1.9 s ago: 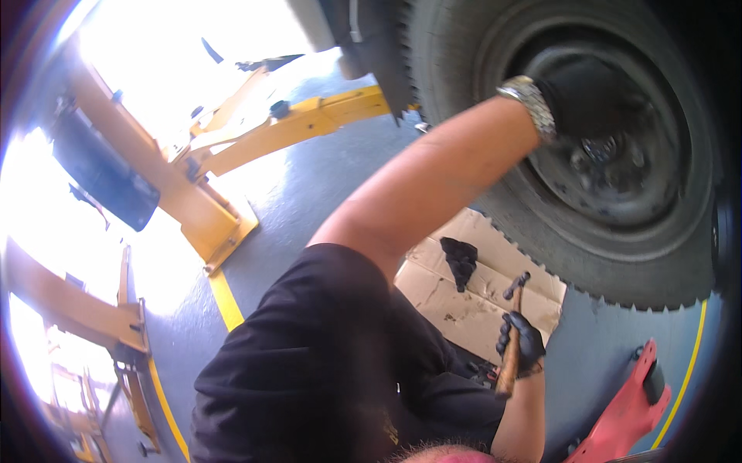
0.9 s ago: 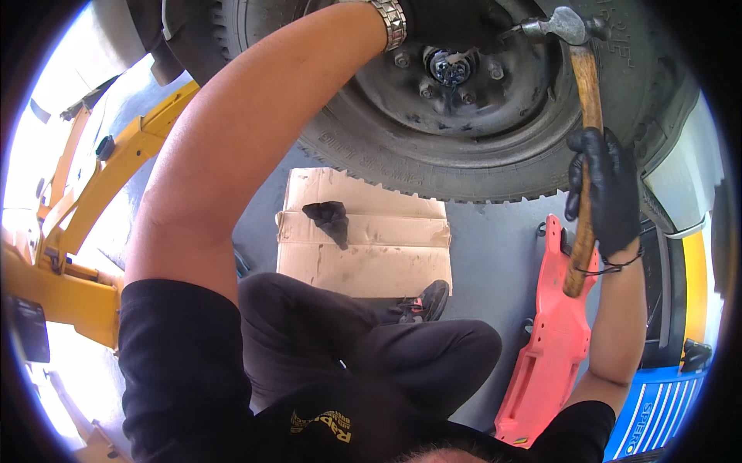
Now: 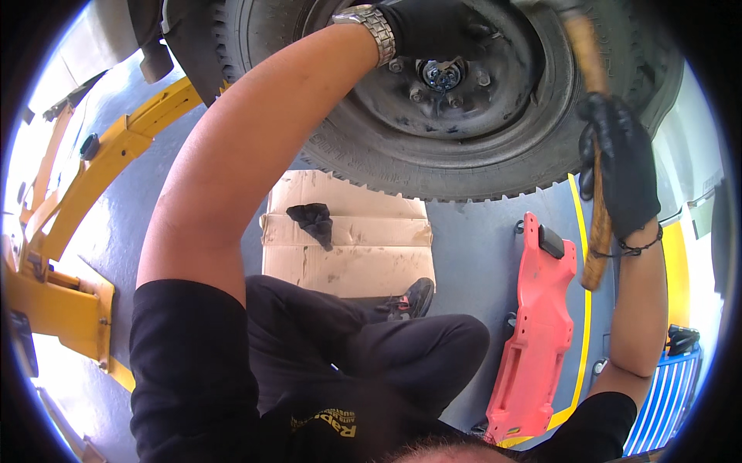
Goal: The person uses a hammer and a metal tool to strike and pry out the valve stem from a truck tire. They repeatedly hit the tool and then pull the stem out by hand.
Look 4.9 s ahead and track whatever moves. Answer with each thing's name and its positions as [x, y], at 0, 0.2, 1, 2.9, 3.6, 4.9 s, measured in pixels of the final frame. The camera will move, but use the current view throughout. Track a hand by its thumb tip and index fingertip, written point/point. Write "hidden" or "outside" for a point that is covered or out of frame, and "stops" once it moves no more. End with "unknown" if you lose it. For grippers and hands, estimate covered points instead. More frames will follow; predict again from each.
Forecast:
ball-peen hammer with wooden handle: [602, 133] [590, 143] [595, 126] hidden [592, 153] [620, 153]
slim metal tool: [489, 34] [491, 34] [468, 19] [492, 51] [492, 50] hidden
right hand: [588, 103]/[576, 115] [579, 115]/[568, 130] [576, 95]/[566, 84] unknown

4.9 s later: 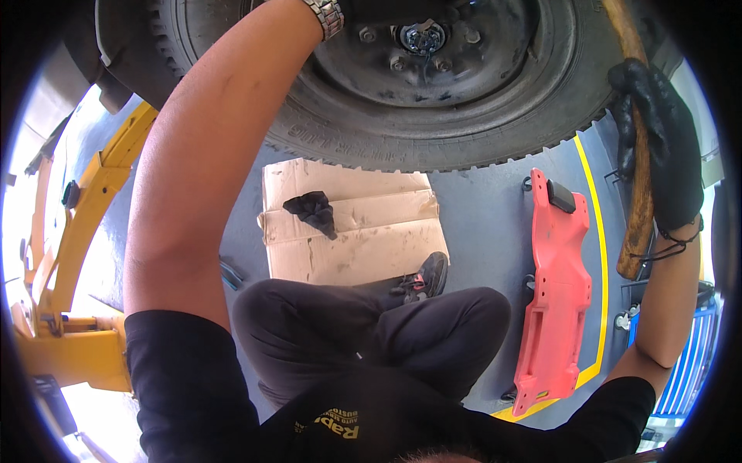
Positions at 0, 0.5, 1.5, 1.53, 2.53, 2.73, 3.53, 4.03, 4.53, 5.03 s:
ball-peen hammer with wooden handle: [640, 118] [610, 128] [672, 142] [670, 143] [557, 231] [555, 228] [612, 140] [611, 160] hidden hidden
left hand: [453, 14]/[457, 3] [449, 19]/[461, 2] [434, 11]/outside [433, 11]/outside [470, 8]/[498, 3] [477, 6]/[505, 2] [486, 14]/[500, 10] [477, 6]/[492, 8] outside [472, 2]/[490, 3]
right hand: [643, 79]/[614, 69] [616, 91]/[597, 64] [665, 102]/[635, 72] [667, 103]/[635, 71] [532, 249]/[531, 221] [535, 234]/[532, 211] [604, 108]/[581, 89] [613, 50]/[589, 69] unknown

